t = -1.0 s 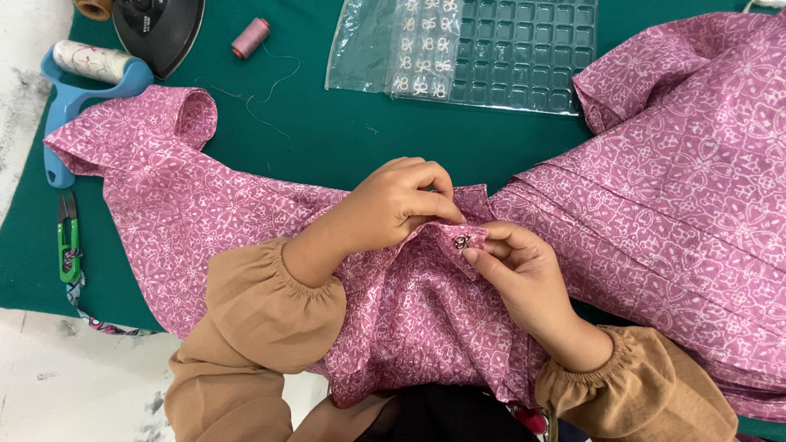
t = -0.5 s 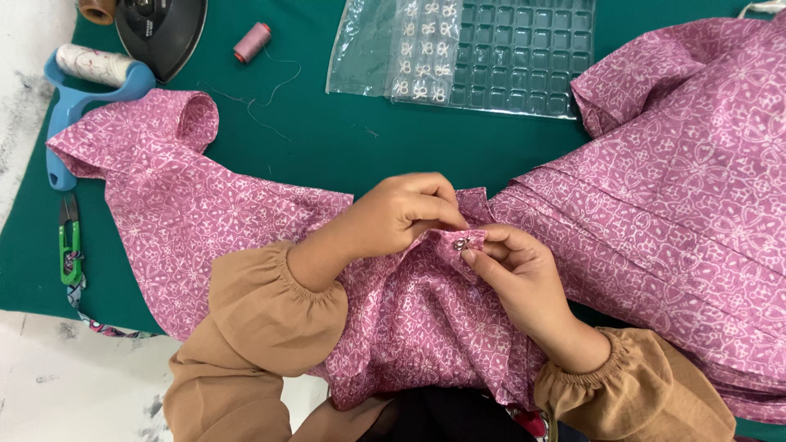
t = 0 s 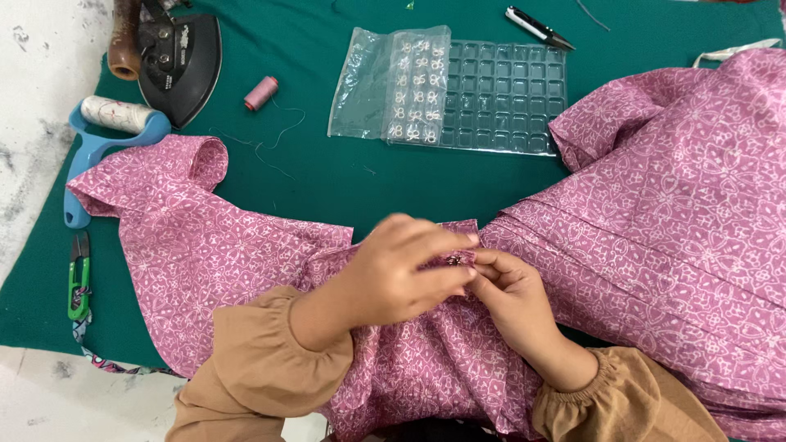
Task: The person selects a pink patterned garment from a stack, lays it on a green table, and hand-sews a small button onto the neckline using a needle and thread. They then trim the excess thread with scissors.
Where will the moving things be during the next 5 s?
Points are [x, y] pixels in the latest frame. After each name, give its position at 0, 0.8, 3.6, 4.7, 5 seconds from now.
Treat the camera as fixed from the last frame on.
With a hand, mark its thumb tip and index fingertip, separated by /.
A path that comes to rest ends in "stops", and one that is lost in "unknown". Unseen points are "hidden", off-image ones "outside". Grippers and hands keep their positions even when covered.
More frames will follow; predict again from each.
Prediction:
pink patterned garment: [442, 313] [450, 304] [440, 279] [444, 292] [444, 295]
small metallic button: [454, 259] [456, 254] [462, 228] [460, 237] [460, 241]
left hand: [459, 285]/[465, 273] [474, 324]/[479, 323] outside [456, 296]/[469, 279] [454, 293]/[467, 278]
right hand: [471, 276]/[462, 258] [473, 262]/[465, 251] [474, 240]/[472, 229] [472, 250]/[469, 236] [475, 252]/[472, 238]

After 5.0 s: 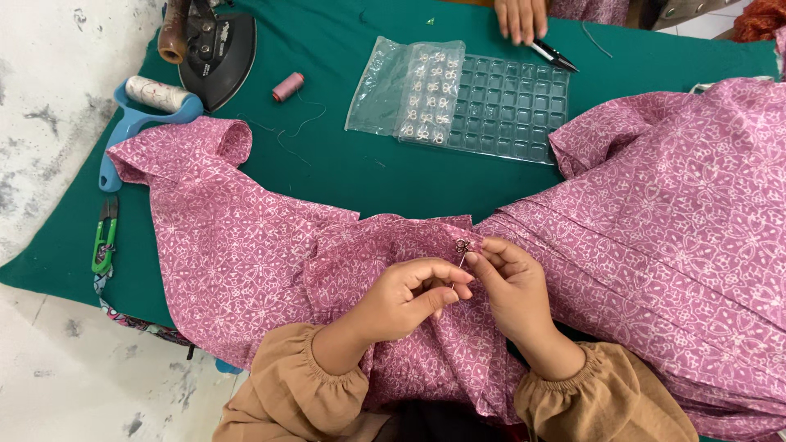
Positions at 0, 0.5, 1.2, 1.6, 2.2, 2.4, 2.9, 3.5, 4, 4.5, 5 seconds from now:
pink patterned garment: [442, 297] [443, 299] [447, 292] [441, 304] [436, 309] [438, 315] [439, 318] [438, 315] [440, 323] stops
sewing needle with thread: [458, 273] [458, 269] [449, 253] hidden hidden hidden hidden [457, 290] [453, 295] stops
left hand: [452, 294]/[466, 280] [450, 292]/[464, 280] [454, 266]/[436, 247] [452, 271]/[463, 263] [452, 294]/[462, 286] [462, 290]/[462, 290] [466, 299]/[460, 300] [443, 288]/[450, 284] [440, 314]/[445, 299] [440, 312]/[436, 301] [440, 313]/[444, 299]
right hand: [475, 259]/[473, 245] [475, 261]/[471, 247] [468, 253]/[462, 243] [466, 275]/[457, 273] [464, 300]/[454, 299] [469, 304]/[456, 305] [469, 311]/[461, 312] [481, 309]/[476, 312] stops

